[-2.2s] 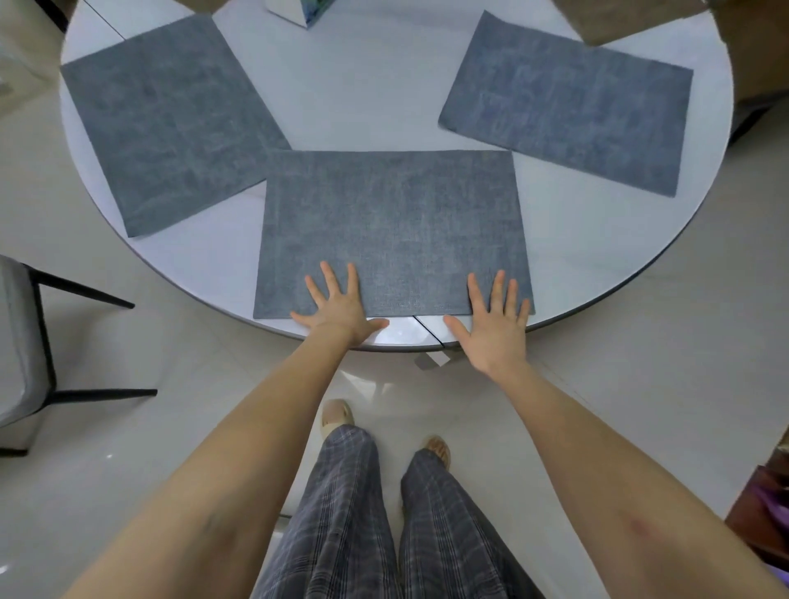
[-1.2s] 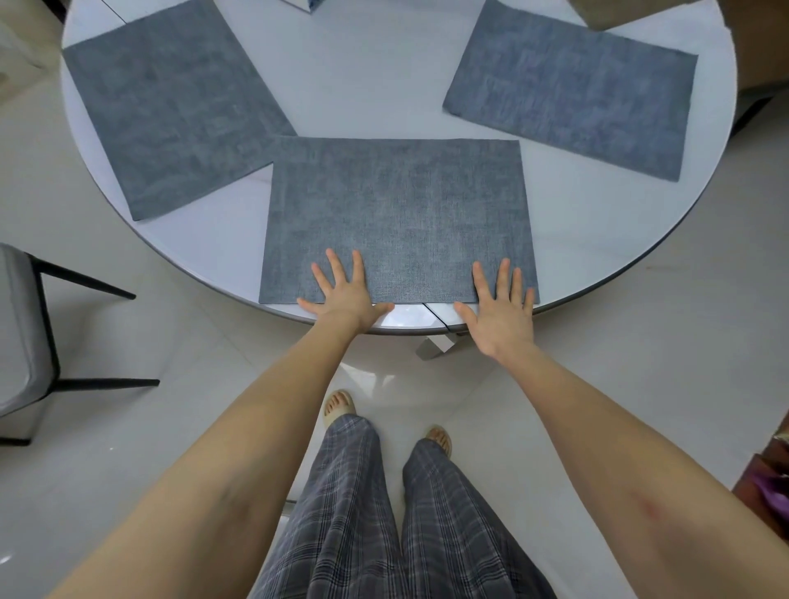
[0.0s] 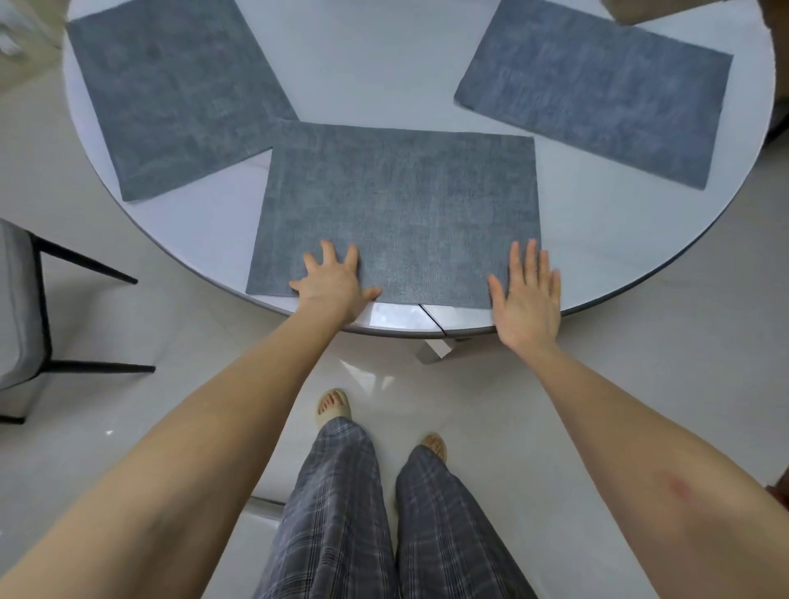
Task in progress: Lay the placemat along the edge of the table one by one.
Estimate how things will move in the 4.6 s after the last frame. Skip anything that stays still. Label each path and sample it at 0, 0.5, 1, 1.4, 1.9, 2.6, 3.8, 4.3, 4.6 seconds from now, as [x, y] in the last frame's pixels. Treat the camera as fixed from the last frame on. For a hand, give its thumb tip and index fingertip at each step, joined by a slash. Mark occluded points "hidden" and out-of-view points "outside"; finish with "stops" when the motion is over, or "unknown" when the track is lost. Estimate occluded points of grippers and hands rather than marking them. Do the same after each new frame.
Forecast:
blue-gray placemat: [595, 89] [595, 89] [595, 89] [595, 89] [595, 89] [575, 96] outside outside [609, 57]
left hand: [378, 286]/[351, 248] [339, 267]/[316, 228] [345, 190]/[329, 154] [351, 155]/[341, 125] [355, 144]/[323, 115] [558, 139]/[555, 87] outside outside [663, 104]/[643, 75]
right hand: [495, 277]/[519, 246] [421, 263]/[429, 229] [407, 186]/[419, 152] [386, 166]/[392, 137] [432, 162]/[443, 133] [612, 160]/[618, 104] outside outside [762, 3]/[716, 1]

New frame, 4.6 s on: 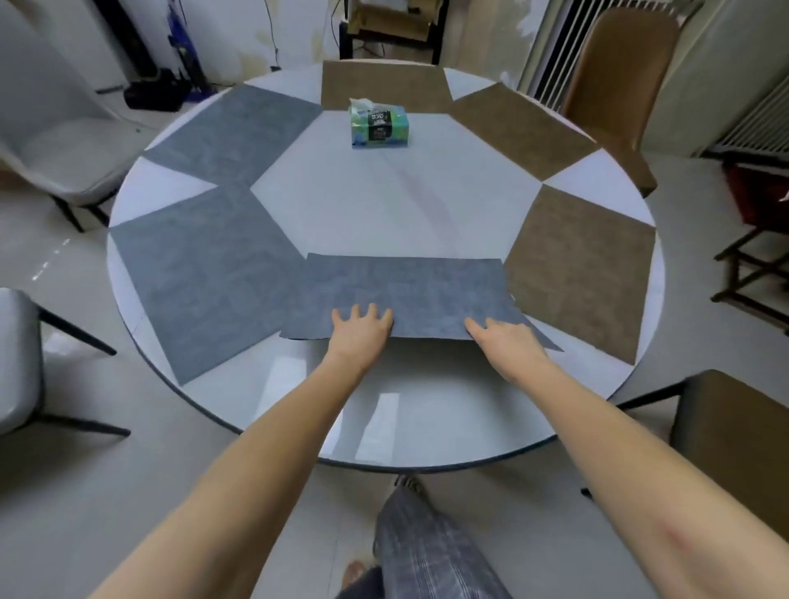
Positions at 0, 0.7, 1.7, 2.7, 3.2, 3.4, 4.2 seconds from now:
blue-gray placemat: [409, 295] [408, 351] [411, 365] stops
left hand: [360, 336]/[379, 312] [356, 431]/[372, 390] [354, 452]/[375, 404] [394, 417]/[377, 378] [340, 409]/[301, 384] [367, 364]/[345, 332] [386, 311]/[344, 287]
right hand: [503, 343]/[475, 314] [501, 438]/[484, 414] [503, 450]/[490, 424] [464, 404]/[477, 374] [466, 405]/[481, 377] [447, 367]/[460, 339] [461, 304]/[481, 287]

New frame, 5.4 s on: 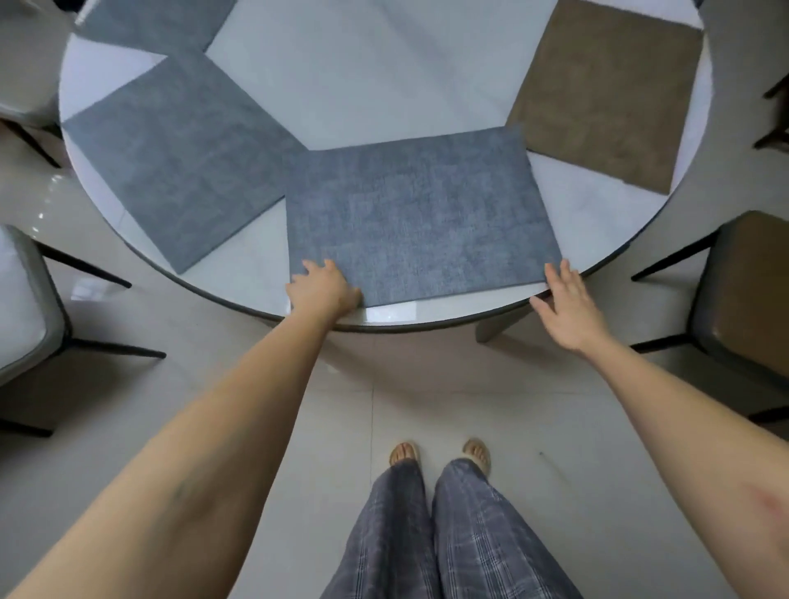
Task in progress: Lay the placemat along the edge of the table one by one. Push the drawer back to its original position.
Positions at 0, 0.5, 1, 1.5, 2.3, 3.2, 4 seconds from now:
left hand: [355, 286]/[327, 268] outside/[786, 356] outside outside outside outside unknown
right hand: [533, 297]/[549, 266] outside outside outside outside outside outside

